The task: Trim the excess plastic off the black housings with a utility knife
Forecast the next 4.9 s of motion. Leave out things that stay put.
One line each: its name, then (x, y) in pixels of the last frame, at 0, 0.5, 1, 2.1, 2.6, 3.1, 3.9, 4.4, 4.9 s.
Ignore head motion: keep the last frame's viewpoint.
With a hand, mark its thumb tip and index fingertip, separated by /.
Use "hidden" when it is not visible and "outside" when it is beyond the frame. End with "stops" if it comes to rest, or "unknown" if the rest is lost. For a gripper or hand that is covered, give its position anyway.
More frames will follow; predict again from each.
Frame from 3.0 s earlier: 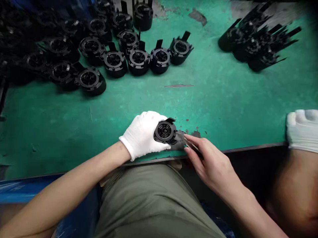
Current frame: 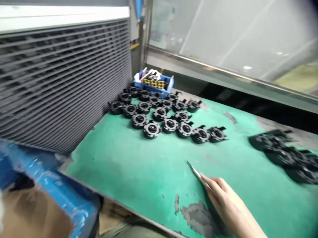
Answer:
utility knife: (199, 176) (218, 201) (223, 209) (195, 185) (191, 185) (188, 182) (188, 182) (193, 187) (200, 195)
black round plastic housing: (217, 134) (217, 134) (219, 136) (177, 182) stops
right hand: (208, 187)/(201, 175) (206, 192)/(207, 190) (231, 217)/(230, 219) (199, 190)/(195, 183) (196, 188)/(193, 183) (194, 185)/(194, 184) (193, 186)/(194, 185) (200, 191)/(197, 188) (193, 199)/(191, 190)

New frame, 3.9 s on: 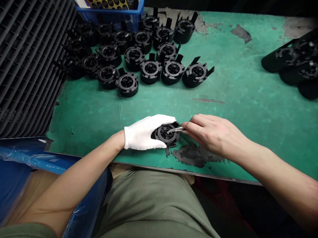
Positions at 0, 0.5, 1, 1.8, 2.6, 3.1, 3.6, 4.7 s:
utility knife: (180, 129) (184, 132) (191, 137) (198, 130) (190, 128) (191, 130) (192, 130) (192, 138)
black round plastic housing: (167, 134) (167, 134) (169, 133) (178, 130) (178, 130) (178, 130) (178, 128) (177, 135)
left hand: (165, 146)/(176, 120) (166, 147)/(176, 120) (172, 151)/(171, 121) (174, 155)/(172, 114) (177, 147)/(185, 120) (177, 146)/(185, 120) (181, 148)/(180, 116) (177, 162)/(171, 122)
right hand: (185, 131)/(187, 130) (191, 133)/(190, 131) (184, 142)/(180, 135) (200, 134)/(195, 125) (196, 131)/(193, 126) (197, 132)/(195, 129) (197, 132)/(196, 130) (196, 144)/(193, 137)

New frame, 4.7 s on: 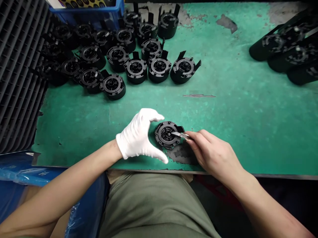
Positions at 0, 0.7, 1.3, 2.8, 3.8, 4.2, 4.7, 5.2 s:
left hand: (169, 163)/(161, 122) (171, 156)/(174, 127) (173, 156)/(174, 128) (174, 156)/(174, 128) (175, 155)/(174, 130) (176, 157)/(174, 129) (174, 168)/(167, 126) (173, 162)/(177, 126)
right hand: (189, 142)/(185, 135) (187, 142)/(186, 139) (187, 143)/(186, 137) (189, 142)/(187, 136) (188, 143)/(187, 139) (189, 143)/(188, 139) (192, 147)/(190, 141) (189, 147)/(188, 142)

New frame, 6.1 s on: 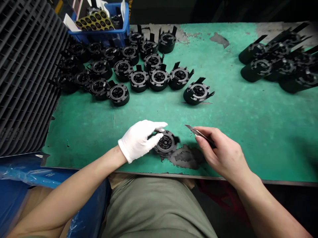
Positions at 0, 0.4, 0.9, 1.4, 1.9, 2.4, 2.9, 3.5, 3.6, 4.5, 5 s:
utility knife: (199, 134) (185, 137) (178, 134) (175, 133) (175, 135) (175, 140) (176, 143) (179, 128) (174, 128) (171, 130) (171, 129)
black round plastic housing: (165, 143) (154, 141) (161, 139) (161, 139) (161, 139) (161, 139) (161, 139) (156, 137) stops
left hand: (163, 135)/(166, 125) (158, 163)/(156, 120) (160, 154)/(168, 123) (161, 153)/(168, 125) (161, 153)/(168, 126) (161, 152)/(168, 126) (161, 153)/(168, 126) (163, 161)/(155, 119) (164, 156)/(157, 120) (165, 155)/(160, 119) (164, 153)/(161, 120)
right hand: (197, 138)/(194, 130) (189, 143)/(184, 135) (182, 135)/(178, 131) (185, 134)/(175, 132) (188, 135)/(177, 132) (191, 143)/(180, 136) (187, 148)/(180, 140) (185, 131)/(178, 125) (180, 128)/(173, 124) (179, 129)/(172, 126) (181, 126)/(170, 126)

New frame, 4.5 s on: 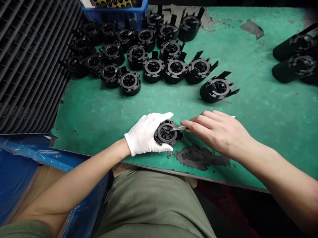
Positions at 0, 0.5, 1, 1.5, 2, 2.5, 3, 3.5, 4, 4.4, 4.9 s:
utility knife: (183, 128) (183, 126) (184, 127) (187, 127) (193, 132) (194, 132) (192, 130) (193, 132) (193, 135) (192, 137) (193, 139)
black round plastic housing: (167, 133) (168, 133) (167, 133) (165, 131) (174, 130) (177, 134) stops
left hand: (173, 152)/(172, 114) (172, 150)/(173, 115) (172, 151)/(172, 115) (174, 153)/(167, 117) (169, 154)/(162, 141) (171, 152)/(188, 121) (175, 150)/(185, 127) (177, 151)/(186, 127) (176, 150)/(188, 127) (175, 150)/(187, 125) (175, 149)/(187, 124)
right hand: (192, 127)/(184, 123) (195, 124)/(183, 123) (198, 126)/(184, 126) (197, 128)/(188, 123) (194, 139)/(190, 132) (201, 136)/(199, 129) (207, 133)/(197, 128) (211, 137)/(197, 131) (212, 142)/(197, 134) (209, 146)/(197, 136) (210, 151)/(195, 138)

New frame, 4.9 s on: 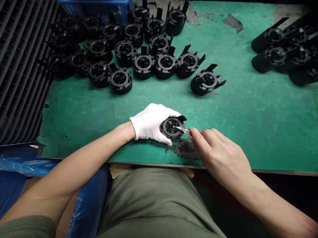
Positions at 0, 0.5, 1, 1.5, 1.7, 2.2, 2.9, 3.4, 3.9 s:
utility knife: (187, 132) (189, 133) (187, 134) (186, 131) (185, 131) (186, 130) (186, 133) (184, 138) (200, 135)
left hand: (171, 144)/(181, 118) (175, 146)/(174, 117) (176, 156)/(164, 116) (186, 149)/(169, 126) (187, 149)/(169, 125) (186, 148)/(169, 126) (187, 150)/(169, 125) (186, 150)/(170, 126) (180, 147)/(171, 115)
right hand: (204, 141)/(190, 130) (198, 142)/(192, 132) (194, 139)/(191, 131) (193, 137)/(191, 129) (193, 136)/(190, 128) (200, 134)/(191, 129) (202, 138)/(190, 132) (195, 141)/(190, 137) (203, 141)/(198, 133)

